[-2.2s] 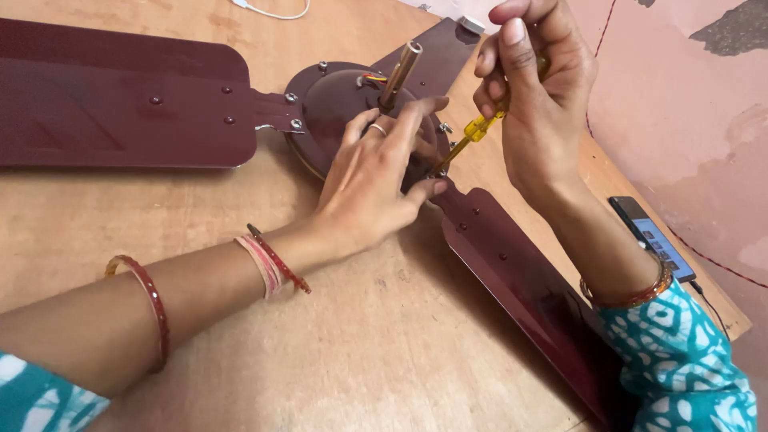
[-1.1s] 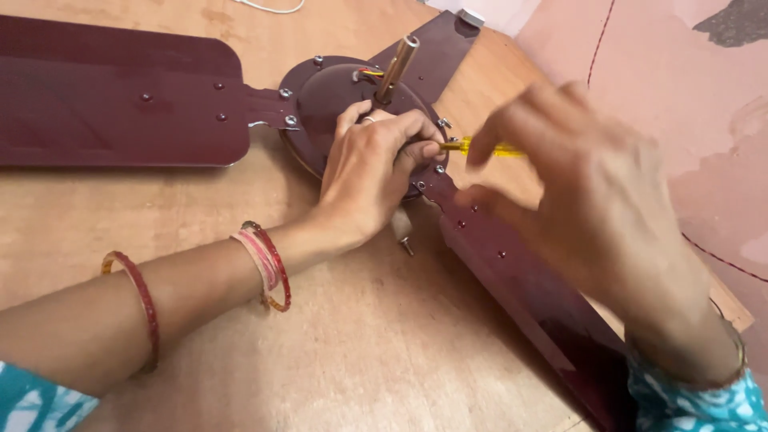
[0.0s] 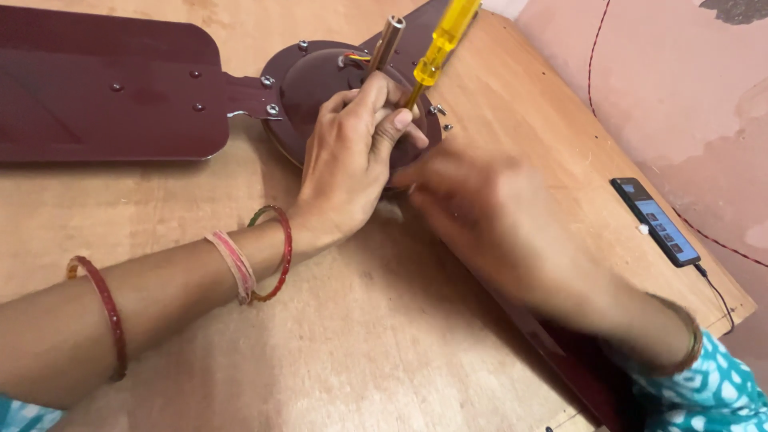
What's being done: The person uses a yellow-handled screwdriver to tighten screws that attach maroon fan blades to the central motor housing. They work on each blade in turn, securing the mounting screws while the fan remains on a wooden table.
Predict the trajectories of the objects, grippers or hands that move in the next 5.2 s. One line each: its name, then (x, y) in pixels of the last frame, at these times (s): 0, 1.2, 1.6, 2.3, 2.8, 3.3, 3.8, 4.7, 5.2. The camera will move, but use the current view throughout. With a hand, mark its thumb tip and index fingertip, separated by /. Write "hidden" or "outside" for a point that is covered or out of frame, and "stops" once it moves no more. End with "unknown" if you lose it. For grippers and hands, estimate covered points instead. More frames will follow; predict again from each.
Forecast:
yellow-handled screwdriver: (438, 53) (425, 51) (424, 55) (424, 48) (426, 51) (429, 46) (421, 45) stops
small metal screw: (409, 190) (418, 171) (415, 172) (413, 170) hidden hidden hidden hidden hidden
right hand: (427, 210)/(414, 190) (428, 173)/(419, 156) (428, 169)/(417, 156) (442, 177)/(413, 148) (447, 173)/(432, 171) (415, 180)/(416, 168) (415, 170)/(408, 169) (409, 165)/(426, 165) (470, 210)/(428, 201)

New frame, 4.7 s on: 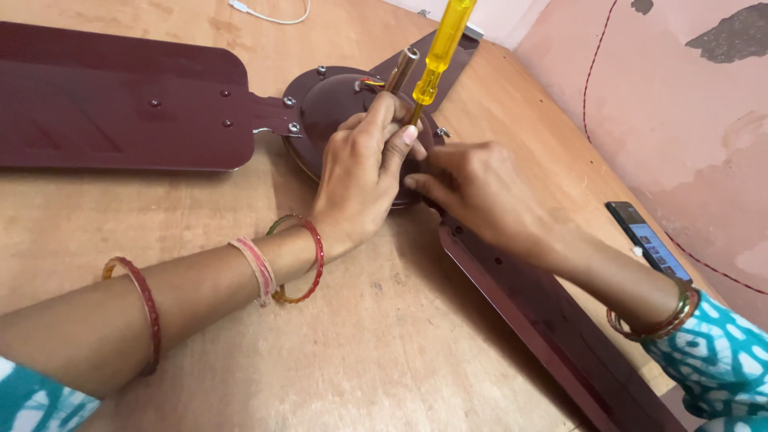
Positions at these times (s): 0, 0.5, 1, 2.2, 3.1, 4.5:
yellow-handled screwdriver: (432, 74) (432, 78) (429, 76) (446, 88) (442, 88) (448, 108)
left hand: (413, 125)/(405, 126) (412, 123)/(405, 124) (407, 119)/(402, 120) (407, 134)/(400, 132) (405, 134)/(399, 132) (407, 155)/(403, 143)
right hand: (417, 182)/(432, 182) (474, 224)/(435, 215) (482, 247)/(443, 231) (524, 235)/(513, 241) (517, 240)/(512, 241) (435, 186)/(418, 174)

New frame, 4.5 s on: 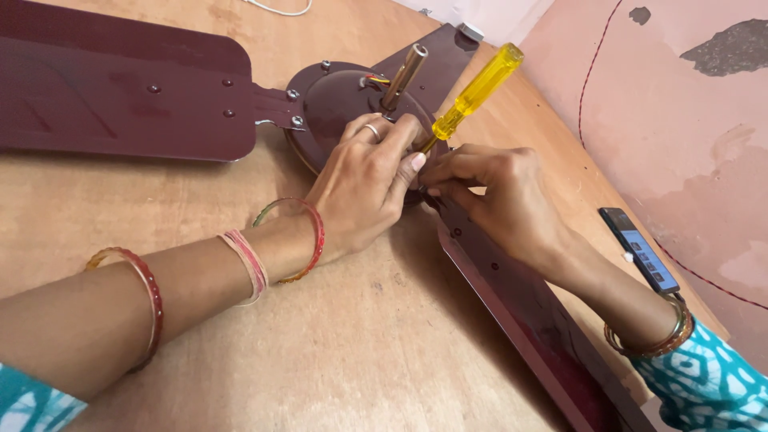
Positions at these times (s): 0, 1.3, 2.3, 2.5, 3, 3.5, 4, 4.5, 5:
yellow-handled screwdriver: (461, 108) (458, 101) (468, 109) (471, 116) (502, 124) (497, 120) (484, 122) (488, 120) (487, 130)
left hand: (416, 155)/(412, 142) (415, 147)/(411, 135) (421, 152)/(416, 141) (421, 156)/(417, 142) (423, 149)/(426, 148) (427, 149)/(424, 149) (456, 173)/(431, 161) (435, 162)/(439, 164) (450, 173)/(433, 162)
right hand: (442, 186)/(425, 174) (433, 185)/(423, 173) (477, 109)/(483, 59) (489, 105)/(497, 67) (525, 107)/(533, 67) (520, 103)/(530, 60) (483, 105)/(512, 84) (526, 92)/(526, 59) (507, 90)/(543, 100)

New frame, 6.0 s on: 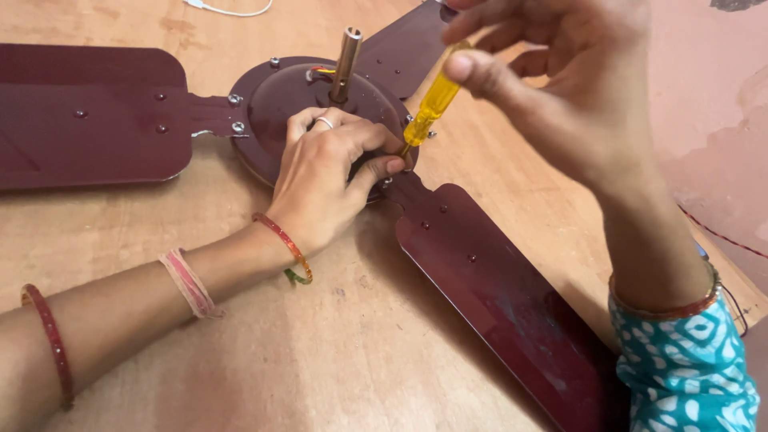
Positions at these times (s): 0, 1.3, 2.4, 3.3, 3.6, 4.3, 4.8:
yellow-handled screwdriver: (430, 112) (429, 113) (436, 126) (431, 120) (439, 108) (425, 119) (436, 116)
right hand: (449, 53)/(466, 24) (452, 59)/(471, 30) (452, 75)/(486, 57) (463, 70)/(457, 49) (453, 40)/(487, 38) (444, 85)/(425, 66) (438, 66)/(446, 43)

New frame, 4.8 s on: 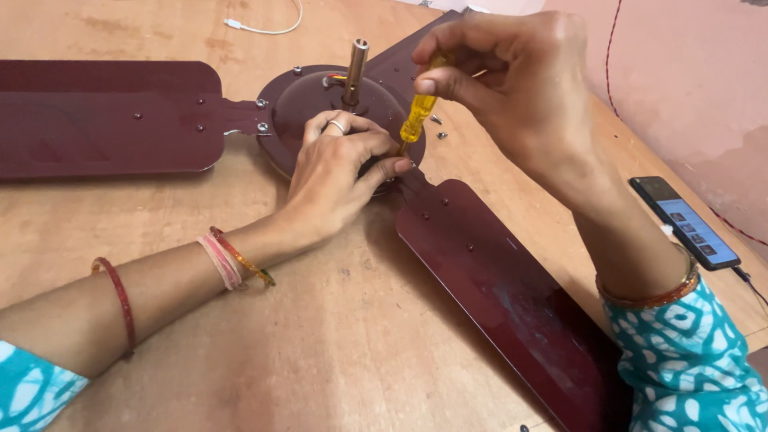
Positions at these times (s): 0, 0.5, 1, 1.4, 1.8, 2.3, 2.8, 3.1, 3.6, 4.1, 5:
yellow-handled screwdriver: (419, 114) (407, 113) (413, 105) (403, 87) (399, 74) outside outside outside (362, 11) outside outside
maroon fan motor with attached blades: (340, 130) (340, 130) (340, 130) (340, 130) (347, 127) (380, 136) (348, 157) stops
maroon fan blade: (398, 60) (398, 60) (398, 60) (398, 60) (398, 60) (398, 60) (448, 34) (437, 38) (424, 41) (418, 38) (410, 60)
left hand: (404, 165)/(394, 159) (399, 165)/(394, 166) (399, 162)/(394, 159) (402, 146)/(394, 164) (398, 135)/(395, 155) (360, 22)/(351, 53) (357, 32)/(357, 62) (350, 41)/(350, 70) (344, 71)/(342, 99) (311, 25)/(321, 54) (343, 64)/(314, 33)
right hand: (417, 68)/(422, 46) (412, 86)/(397, 59) (395, 75)/(409, 47) (434, 141)/(446, 103) (453, 213)/(459, 179) (452, 237)/(457, 197) (445, 97)/(440, 67) (417, 95)/(413, 81) (426, 98)/(412, 70) (432, 79)/(422, 64) (437, 108)/(422, 84)

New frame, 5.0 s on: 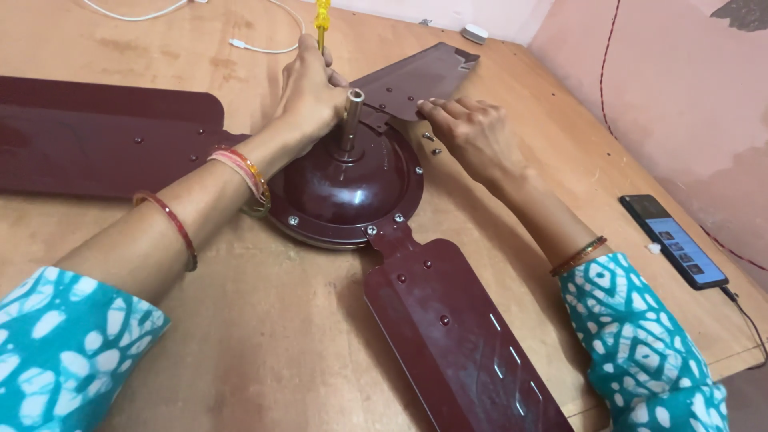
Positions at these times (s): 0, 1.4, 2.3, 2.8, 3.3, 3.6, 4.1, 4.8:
yellow-handled screwdriver: (323, 19) (346, 28) (355, 37) (352, 34) (335, 28) (334, 24) (336, 29) (338, 30)
maroon fan blade: (413, 82) (420, 70) (408, 67) stops
small metal screw: (428, 136) (428, 136) (406, 90) (385, 90) (424, 76) (416, 78) (382, 100) (369, 114)
left hand: (351, 86)/(325, 59) (375, 111)/(339, 64) (374, 122)/(345, 70) (370, 113)/(342, 69) (366, 101)/(336, 58) (366, 100)/(336, 56) (367, 112)/(334, 63) (360, 112)/(330, 62)
right hand: (438, 126)/(425, 104) (447, 113)/(431, 99) (421, 99)/(416, 91) (399, 94)/(393, 90) (433, 80)/(424, 79) (424, 83)/(419, 77) (391, 102)/(386, 93) (380, 113)/(370, 100)

